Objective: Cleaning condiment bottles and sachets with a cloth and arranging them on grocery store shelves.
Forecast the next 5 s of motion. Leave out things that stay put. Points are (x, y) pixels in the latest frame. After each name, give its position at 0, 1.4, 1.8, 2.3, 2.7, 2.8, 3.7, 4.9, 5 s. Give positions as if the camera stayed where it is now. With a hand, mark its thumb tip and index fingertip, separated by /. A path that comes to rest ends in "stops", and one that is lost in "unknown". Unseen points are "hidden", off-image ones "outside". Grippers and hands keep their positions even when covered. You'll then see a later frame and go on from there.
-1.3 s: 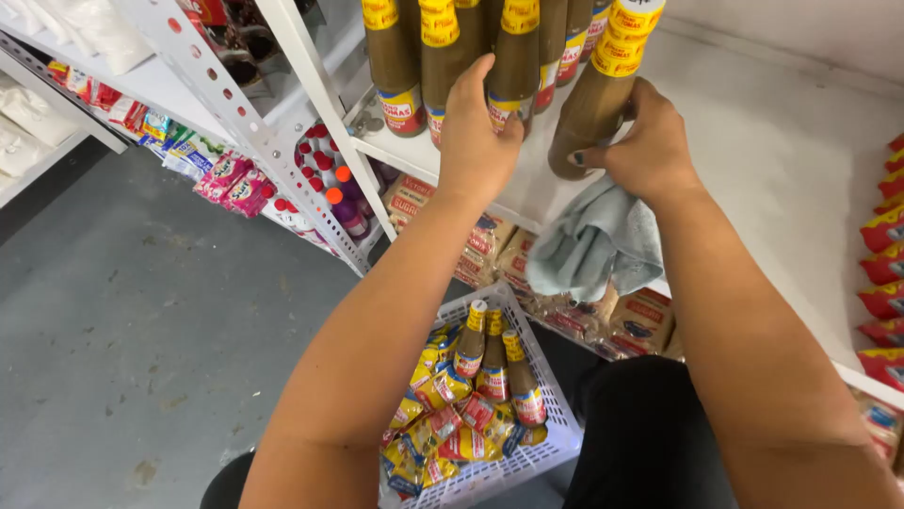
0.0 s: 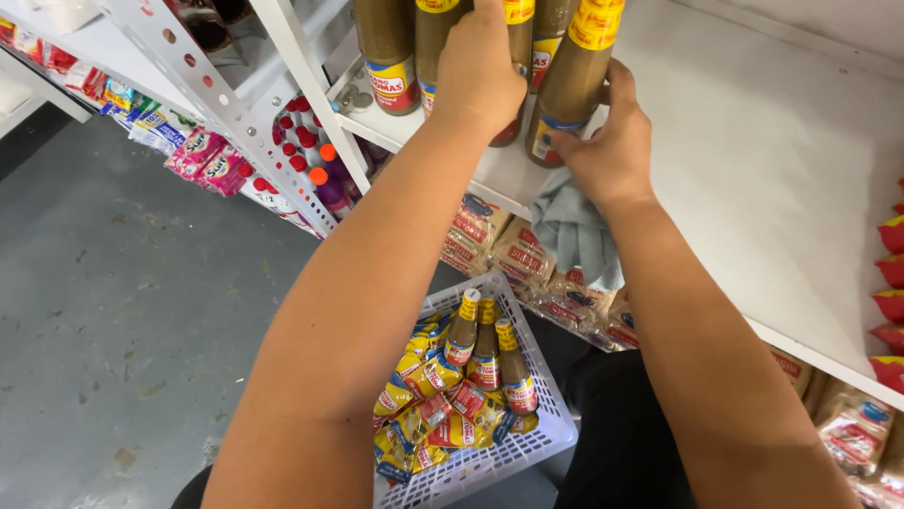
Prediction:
gray cleaning cloth: (576, 229) outside stops
brown sauce bottle with yellow cap: hidden outside outside outside outside outside (618, 13) outside (635, 12)
left hand: (507, 71)/(495, 5) (509, 130)/(481, 88) (520, 127)/(492, 82) (519, 133)/(492, 78) (612, 154)/(622, 126) (617, 159)/(623, 136) (606, 164)/(611, 142) stops
right hand: (559, 139)/(605, 61) (570, 18)/outside outside/(579, 0) outside outside outside outside (611, 98)/(590, 23) (627, 77)/(623, 28)

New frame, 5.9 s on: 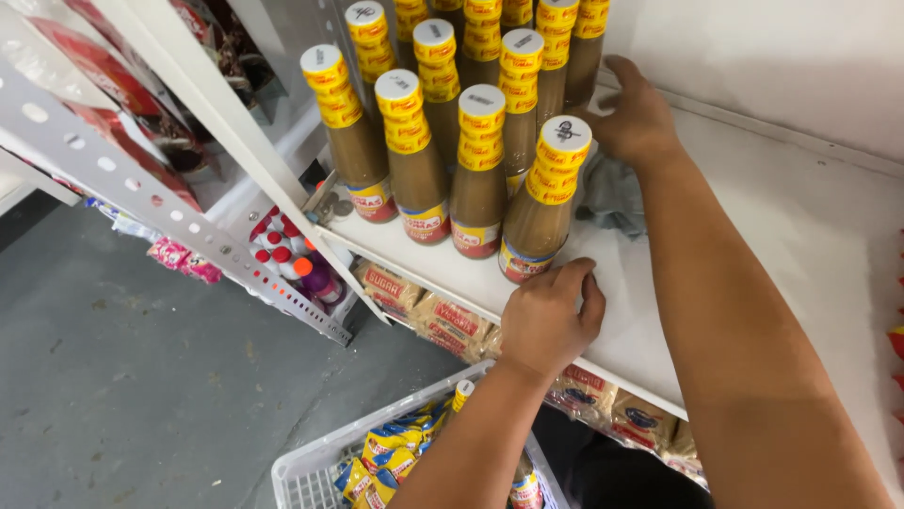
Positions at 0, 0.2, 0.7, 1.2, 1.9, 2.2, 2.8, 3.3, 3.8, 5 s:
gray cleaning cloth: (612, 198) (593, 266) outside (347, 437) outside outside (361, 454) outside (379, 450) (380, 445)
brown sauce bottle with yellow cap: (460, 396) (460, 396) (460, 396) (461, 411) (457, 472) outside (411, 416) outside (444, 425) (460, 400)
left hand: (583, 280)/(586, 264) (578, 283)/(580, 267) (416, 474)/(414, 460) (478, 430)/(446, 402) (444, 480)/(425, 426) (467, 498)/(451, 429) (430, 464)/(426, 421) outside/(499, 506) (477, 471)/(441, 429) (466, 472)/(436, 410)
right hand: (573, 122)/(611, 60) (606, 230)/(615, 206) (523, 362)/(513, 347) (522, 361)/(513, 352) (372, 480)/(392, 388) (418, 422)/(428, 368) (393, 440)/(430, 367) (460, 400)/(450, 392) (434, 371)/(438, 363) (442, 375)/(461, 347)

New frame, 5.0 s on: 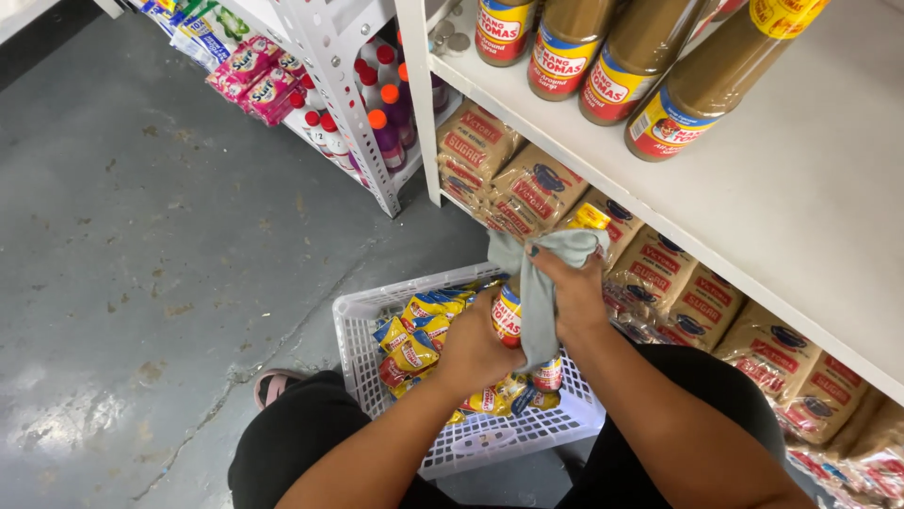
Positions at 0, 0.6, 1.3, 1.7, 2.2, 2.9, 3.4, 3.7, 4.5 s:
gray cleaning cloth: (540, 283) (557, 281) (557, 295) (518, 308) (503, 352) (494, 371) hidden hidden (759, 350)
brown sauce bottle with yellow cap: (715, 79) (715, 79) (715, 79) (715, 79) (715, 79) (715, 79) (715, 79) (715, 79) (868, 14)
brown sauce bottle with yellow cap: (534, 290) (535, 295) (533, 296) (509, 259) (455, 279) (469, 312) (477, 312) (709, 387) outside
left hand: (529, 354)/(505, 294) (523, 334)/(524, 313) (501, 320)/(558, 356) (444, 283)/(476, 289) (502, 275)/(492, 249) (506, 309)/(493, 284) (489, 300)/(481, 271) (708, 380)/(716, 306) (754, 104)/(733, 30)
right hand: (524, 260)/(546, 239) (561, 247)/(545, 235) (547, 282)/(518, 269) (490, 326)/(501, 283) (481, 354)/(474, 301) (503, 287)/(490, 296) (487, 369)/(501, 291) (607, 363)/(630, 303) (788, 273)/(872, 239)

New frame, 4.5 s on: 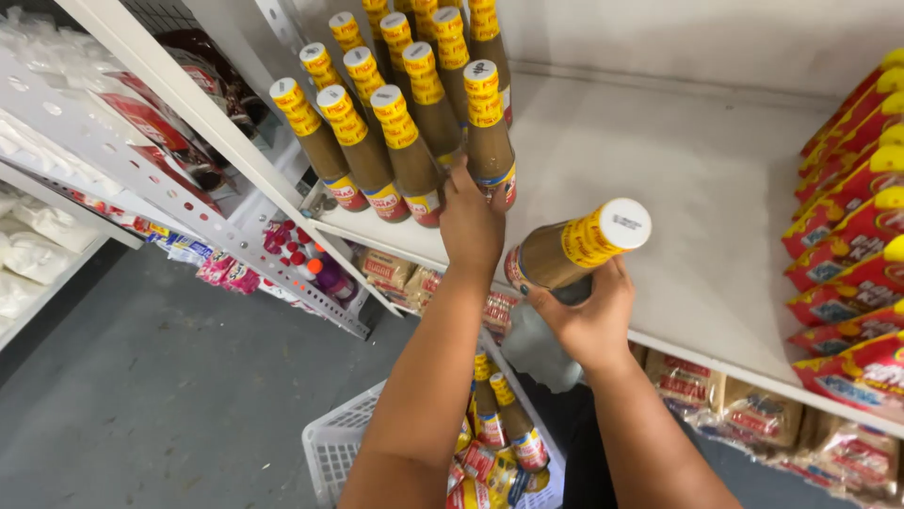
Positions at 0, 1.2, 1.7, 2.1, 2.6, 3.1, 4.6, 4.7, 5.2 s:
gray cleaning cloth: (540, 346) (525, 290) (524, 279) (479, 397) (466, 368) (441, 388) (386, 436) (401, 420) (408, 477)
brown sauce bottle with yellow cap: (489, 141) (304, 162) stops
brown sauce bottle with yellow cap: (565, 252) (444, 131) (341, 237) stops
brown sauce bottle with yellow cap: (486, 404) (486, 404) (486, 404) (486, 404) (471, 398) (480, 445) (331, 464) (332, 479) outside
left hand: (503, 190)/(462, 159) (495, 219)/(476, 190) (482, 266)/(465, 227) (470, 444)/(458, 435) (514, 410)/(511, 423) (506, 440)/(493, 420) (412, 489)/(383, 422) outside/(382, 435) outside
right hand: (529, 289)/(565, 250) (489, 185)/(529, 153) (509, 250)/(542, 212) (472, 365)/(469, 356) (477, 361)/(473, 353) (458, 380)/(454, 371) (386, 473)/(408, 404) (389, 452)/(408, 409) (389, 411)/(387, 447)

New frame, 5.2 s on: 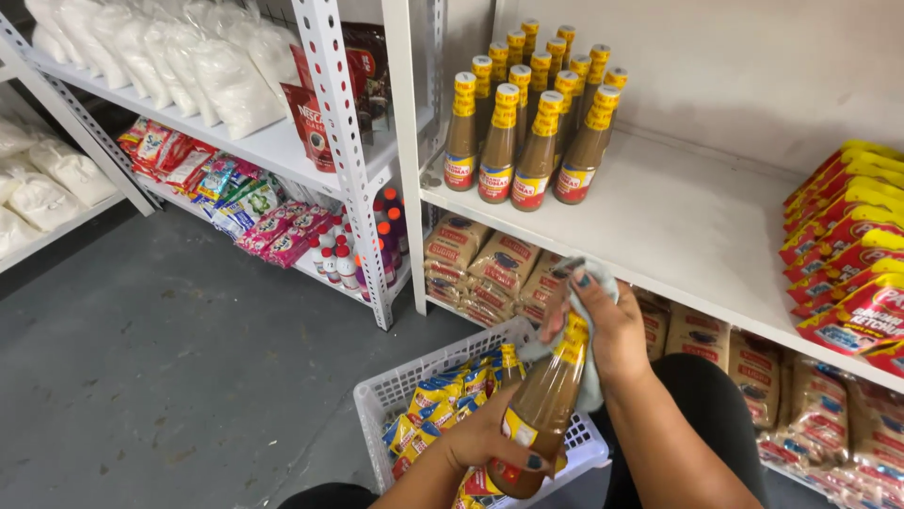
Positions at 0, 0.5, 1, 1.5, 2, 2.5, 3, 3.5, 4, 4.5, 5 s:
gray cleaning cloth: (586, 325) (493, 333) (525, 296) (541, 313) (532, 310) (536, 335) (494, 367) (511, 377) (540, 306) (514, 293) (498, 285)
brown sauce bottle with yellow cap: (544, 407) (487, 339) (508, 381) (506, 370) (514, 363) (501, 363) (459, 338) (486, 309) (509, 349) (491, 329) (501, 358)
left hand: (532, 465)/(559, 412) (508, 386)/(478, 335) (509, 426)/(532, 388) (543, 407)/(491, 352) (517, 410)/(497, 349) (516, 414)/(496, 358) (487, 381)/(453, 324) (514, 353)/(465, 298) (514, 386)/(503, 323) (485, 344)/(496, 328) (481, 352)/(509, 360)
right hand: (579, 275)/(568, 305) (490, 367)/(512, 306) (498, 311)/(499, 291) (489, 356)/(489, 304) (536, 298)/(521, 254) (526, 284)/(479, 270) (496, 331)/(467, 339) (506, 331)/(502, 334) (514, 274)/(523, 249) (493, 303)/(500, 278) (519, 265)/(540, 220)

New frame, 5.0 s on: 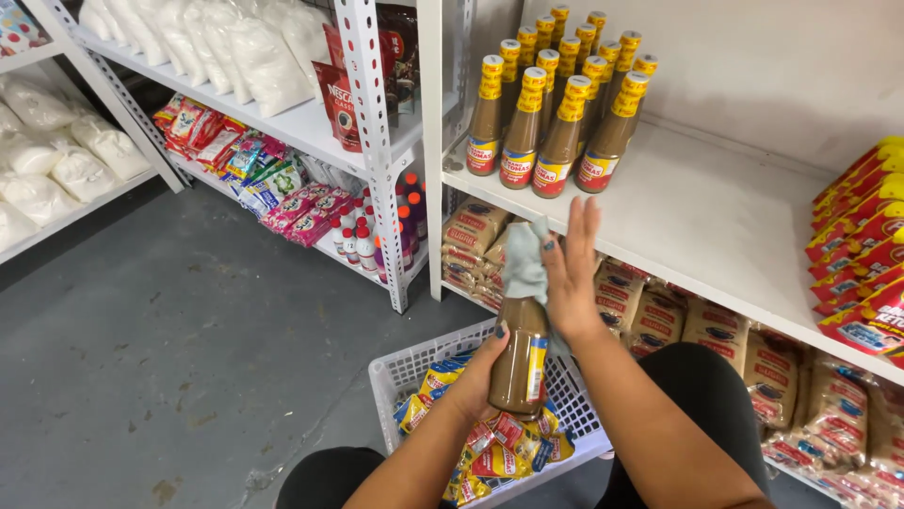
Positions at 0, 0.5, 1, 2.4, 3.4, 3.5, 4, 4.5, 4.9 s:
gray cleaning cloth: (527, 263) (557, 283) (513, 294) (516, 356) (524, 274) (515, 301) (511, 290) (485, 358) (468, 333)
brown sauce bottle with yellow cap: (521, 339) (540, 349) (534, 345) (521, 303) (520, 337) (509, 324) (515, 358) (499, 302) (487, 310)
left hand: (502, 332)/(529, 343) (518, 337)/(552, 351) (513, 337)/(521, 320) (493, 329)/(515, 311) (500, 317)/(516, 330) (485, 313)/(509, 325) (503, 321)/(526, 335) (472, 320)/(509, 330) (476, 313)/(498, 320)
right hand: (550, 244)/(575, 201) (553, 271)/(543, 277) (529, 273)/(563, 215) (507, 396)/(487, 347) (538, 290)/(533, 237) (520, 331)/(521, 276) (533, 300)/(506, 255) (504, 396)/(469, 360) (497, 358)/(450, 327)

